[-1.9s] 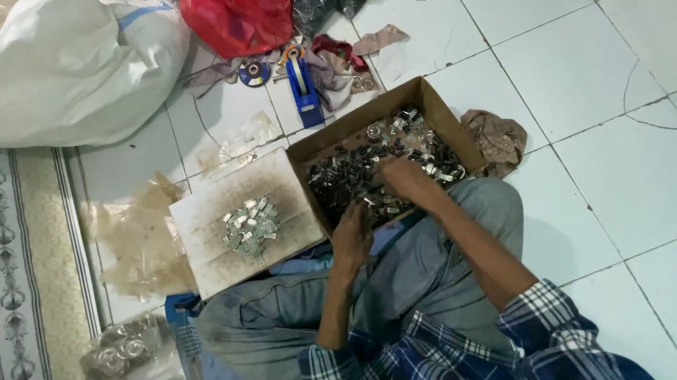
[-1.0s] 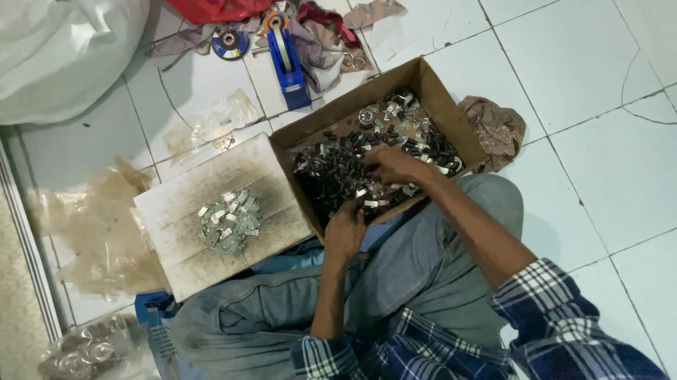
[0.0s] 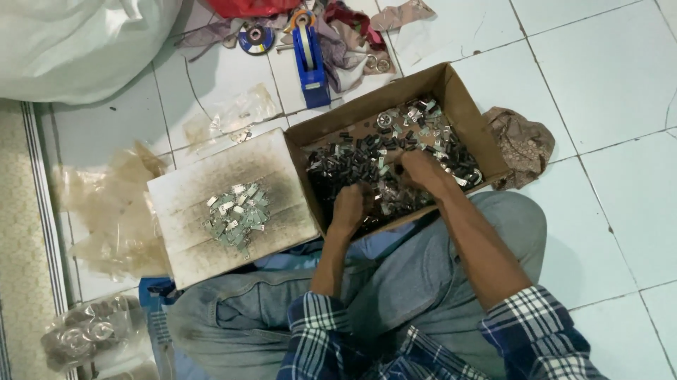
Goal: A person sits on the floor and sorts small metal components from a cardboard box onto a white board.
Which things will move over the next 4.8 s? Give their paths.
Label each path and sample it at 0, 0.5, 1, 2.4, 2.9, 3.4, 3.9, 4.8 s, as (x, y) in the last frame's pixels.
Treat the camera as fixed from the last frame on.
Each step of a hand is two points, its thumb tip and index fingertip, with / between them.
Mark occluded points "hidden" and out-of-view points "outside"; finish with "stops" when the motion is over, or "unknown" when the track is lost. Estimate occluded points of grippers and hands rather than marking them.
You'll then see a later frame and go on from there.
left hand: (368, 197)/(367, 205) (364, 196)/(367, 190) (373, 197)/(376, 191) (371, 182)/(370, 177) (356, 161)/(370, 167) (364, 169)/(366, 179) (380, 192)/(380, 188) (372, 180)/(370, 176)
right hand: (404, 172)/(410, 177) (406, 181)/(409, 182) (395, 176)/(398, 179) (394, 175)/(389, 166) (387, 171)/(380, 166) (411, 170)/(413, 173) (396, 166)/(399, 164) (399, 179)/(399, 165)

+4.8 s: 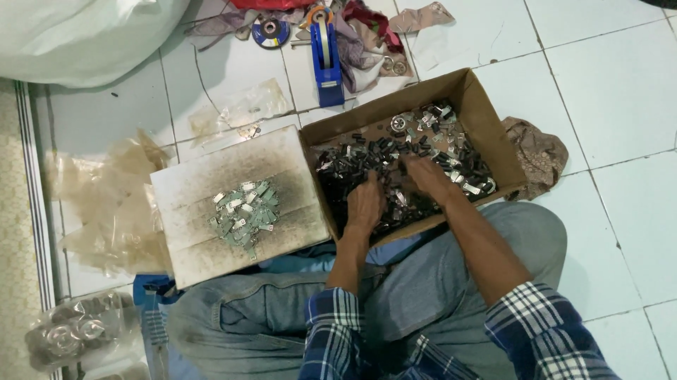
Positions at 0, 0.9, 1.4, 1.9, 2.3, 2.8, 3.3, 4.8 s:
left hand: (377, 187)/(374, 184) (372, 181)/(371, 177) (374, 184)/(371, 181) (374, 187)/(369, 174) (375, 185)/(371, 180) (384, 185)/(381, 178) (326, 201)/(328, 189) (369, 184)/(373, 171)
right hand: (403, 188)/(403, 173) (397, 147)/(402, 147) (394, 157)/(398, 146) (406, 168)/(407, 161) (404, 175)/(409, 175) (410, 184)/(422, 173) (373, 178)/(374, 169) (416, 169)/(417, 167)

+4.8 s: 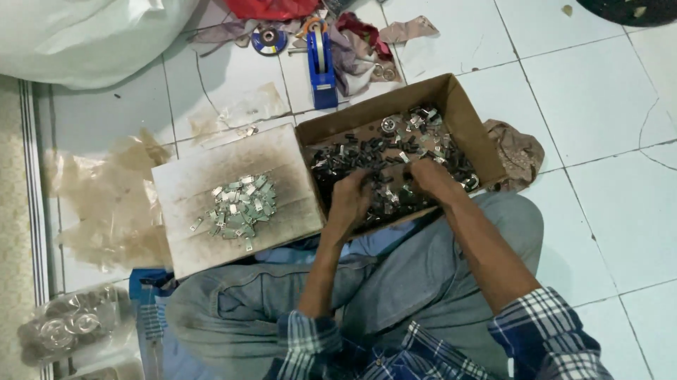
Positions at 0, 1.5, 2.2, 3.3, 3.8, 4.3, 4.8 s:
small silver metal plates: hidden (394, 191) (381, 188) (374, 192) (388, 189) (388, 186) hidden
left hand: (370, 186)/(373, 174) (400, 211)/(400, 205) (385, 187)/(384, 181) (377, 191)/(379, 186) (391, 187)/(389, 185) (388, 190)/(387, 182) (291, 197)/(281, 181)
right hand: (411, 176)/(411, 174) (411, 188)/(408, 179) (402, 180)/(397, 177) (404, 180)/(404, 179) (398, 188)/(395, 181) (394, 193)/(390, 176) (319, 210)/(316, 187)

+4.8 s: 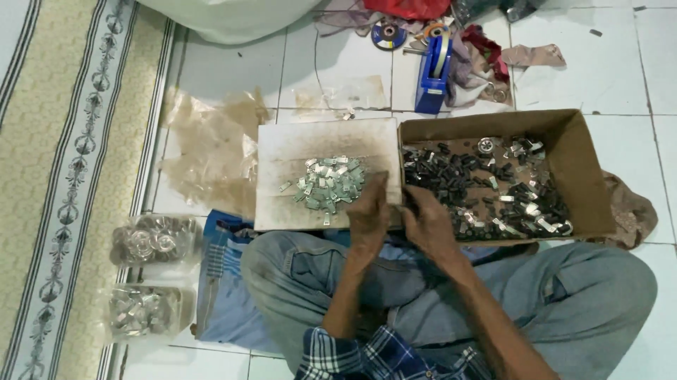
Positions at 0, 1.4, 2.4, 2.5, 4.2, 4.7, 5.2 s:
left hand: (381, 188)/(374, 171) (358, 203)/(338, 185) (460, 210)/(458, 214) (459, 209)/(456, 210) (448, 205)/(443, 206) (436, 197)/(440, 201) (441, 206)/(439, 203)
right hand: (401, 208)/(405, 185) (459, 187)/(464, 188) (493, 182)/(493, 190) (489, 181)/(490, 190) (447, 195)/(449, 188) (471, 213)/(474, 207) (475, 216)/(473, 206)

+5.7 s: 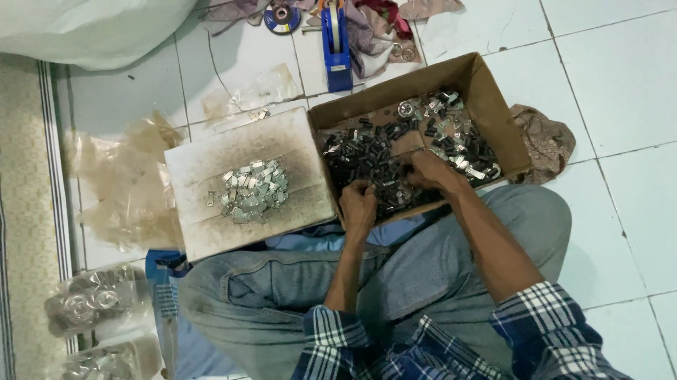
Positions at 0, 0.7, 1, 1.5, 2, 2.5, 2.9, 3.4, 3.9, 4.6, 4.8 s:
small silver metal plates: (371, 186) (373, 183) (374, 182) (372, 181) (370, 180) (368, 179) (379, 176) (385, 173) stops
left hand: (368, 187)/(370, 186) (369, 184)/(373, 184) (370, 180)/(375, 178) (364, 180)/(370, 180) (365, 180)/(369, 179) (364, 180)/(369, 179) (379, 176)/(385, 174) (385, 177)/(384, 170) stops
right hand: (400, 179)/(403, 169) (386, 166)/(400, 170) (389, 175)/(389, 173) (399, 161)/(395, 155) (396, 173)/(404, 177) (396, 196)/(395, 185) (388, 174)/(387, 169) (394, 173)/(389, 172) (391, 178)/(386, 173) (391, 164)/(390, 159) (390, 166)/(388, 162)

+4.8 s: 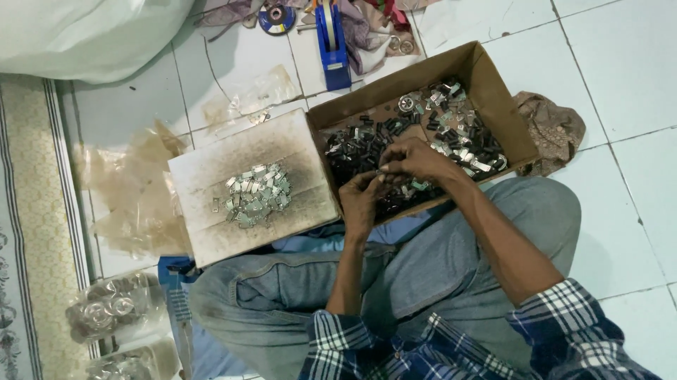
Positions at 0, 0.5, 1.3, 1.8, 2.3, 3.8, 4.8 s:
small silver metal plates: (381, 176) (378, 172) (375, 172) (373, 172) (373, 173) (379, 171) (320, 208)
left hand: (383, 178)/(380, 175) (379, 179)/(378, 177) (376, 178)/(375, 177) (374, 178)/(373, 176) (374, 177)/(373, 175) (377, 176)/(374, 173) (309, 212)/(311, 203)
right hand: (384, 167)/(383, 162) (413, 170)/(416, 166) (413, 166)/(412, 157) (404, 176)/(409, 178) (388, 178)/(393, 176) (386, 170)/(384, 167) (330, 197)/(321, 188)

